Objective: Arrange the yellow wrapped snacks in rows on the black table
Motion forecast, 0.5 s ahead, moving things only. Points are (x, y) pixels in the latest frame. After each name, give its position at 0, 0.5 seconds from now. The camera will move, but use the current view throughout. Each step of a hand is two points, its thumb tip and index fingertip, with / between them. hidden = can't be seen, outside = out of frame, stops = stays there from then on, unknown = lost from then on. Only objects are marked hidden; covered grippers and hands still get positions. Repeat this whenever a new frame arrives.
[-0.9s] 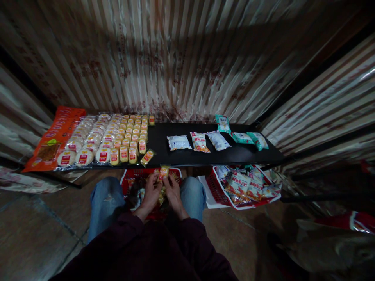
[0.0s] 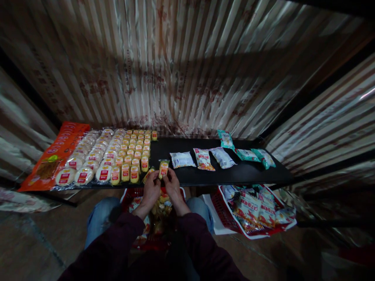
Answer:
yellow wrapped snack with red label: (163, 169) (162, 155)
left hand: (159, 182)/(161, 173) (161, 163)/(161, 158)
right hand: (164, 175)/(165, 168) (162, 160)/(163, 153)

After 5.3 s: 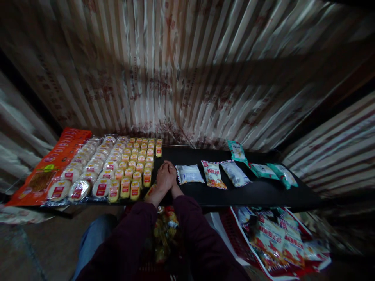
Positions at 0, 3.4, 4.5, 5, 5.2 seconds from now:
yellow wrapped snack with red label: hidden (151, 247) (158, 243) (153, 243) (150, 243)
left hand: (170, 168)/(172, 165) (147, 245)/(151, 241) (147, 247)/(150, 240) (140, 241)/(141, 236) (142, 243)/(143, 233)

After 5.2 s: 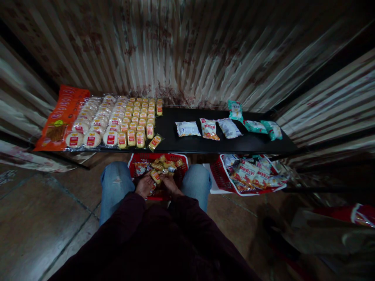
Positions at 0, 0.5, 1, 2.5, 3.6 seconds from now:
yellow wrapped snack with red label: (156, 177) (155, 178) (159, 176) (172, 143) (167, 121)
left hand: (150, 178)/(150, 172) (154, 178)/(153, 172) (159, 175)/(158, 171) (169, 152)/(170, 144) (168, 129)/(168, 125)
right hand: (158, 176)/(160, 177) (157, 176)/(160, 178) (161, 176)/(164, 178) (172, 148)/(174, 143) (166, 128)/(170, 122)

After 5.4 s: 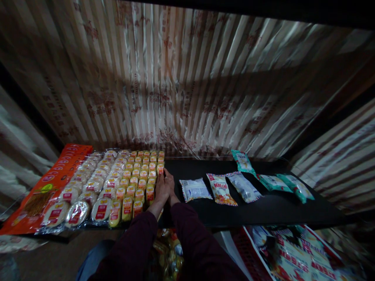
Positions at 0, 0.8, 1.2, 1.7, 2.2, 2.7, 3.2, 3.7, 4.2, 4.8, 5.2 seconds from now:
yellow wrapped snack with red label: (155, 223) (155, 223) (155, 223) (158, 228) (160, 232) (165, 234) (164, 233) (164, 228) (166, 213) (164, 194) (163, 184)
left hand: (178, 175)/(174, 168) (172, 187)/(172, 178) (160, 226)/(162, 211) (157, 237)/(158, 219) (156, 240)/(157, 221) (160, 241)/(161, 225) (160, 238)/(161, 223) (160, 237)/(162, 222) (161, 223)/(162, 210) (163, 208)/(166, 197) (165, 193)/(168, 189)
right hand: (163, 177)/(161, 171) (167, 186)/(164, 179) (168, 208)/(165, 197) (167, 223)/(165, 209) (168, 231)/(166, 215) (170, 235)/(168, 220) (168, 234)/(166, 224) (169, 229)/(169, 222) (170, 218)/(170, 208) (168, 199)/(168, 191) (167, 190)/(167, 183)

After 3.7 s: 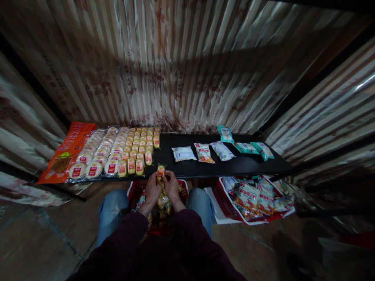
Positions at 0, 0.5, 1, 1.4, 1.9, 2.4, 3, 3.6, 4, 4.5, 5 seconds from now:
yellow wrapped snack with red label: (161, 172) (161, 164) (160, 153) (160, 147) (159, 145) stops
left hand: (158, 181)/(159, 173) (158, 173)/(159, 166) (159, 164)/(162, 158) (161, 154)/(164, 153) (161, 151)/(161, 149) (161, 152)/(161, 148) (162, 152)/(160, 148) (163, 153)/(161, 149) (164, 163)/(166, 160) (162, 194)/(165, 186) unknown
right hand: (164, 177)/(164, 173) (165, 171)/(165, 165) (163, 159)/(164, 154) (163, 154)/(163, 149) (162, 151)/(162, 146) (161, 150)/(160, 145) (161, 150)/(159, 145) (162, 154)/(162, 147) (164, 163)/(161, 158) (163, 189)/(158, 179) (162, 209)/(157, 205)

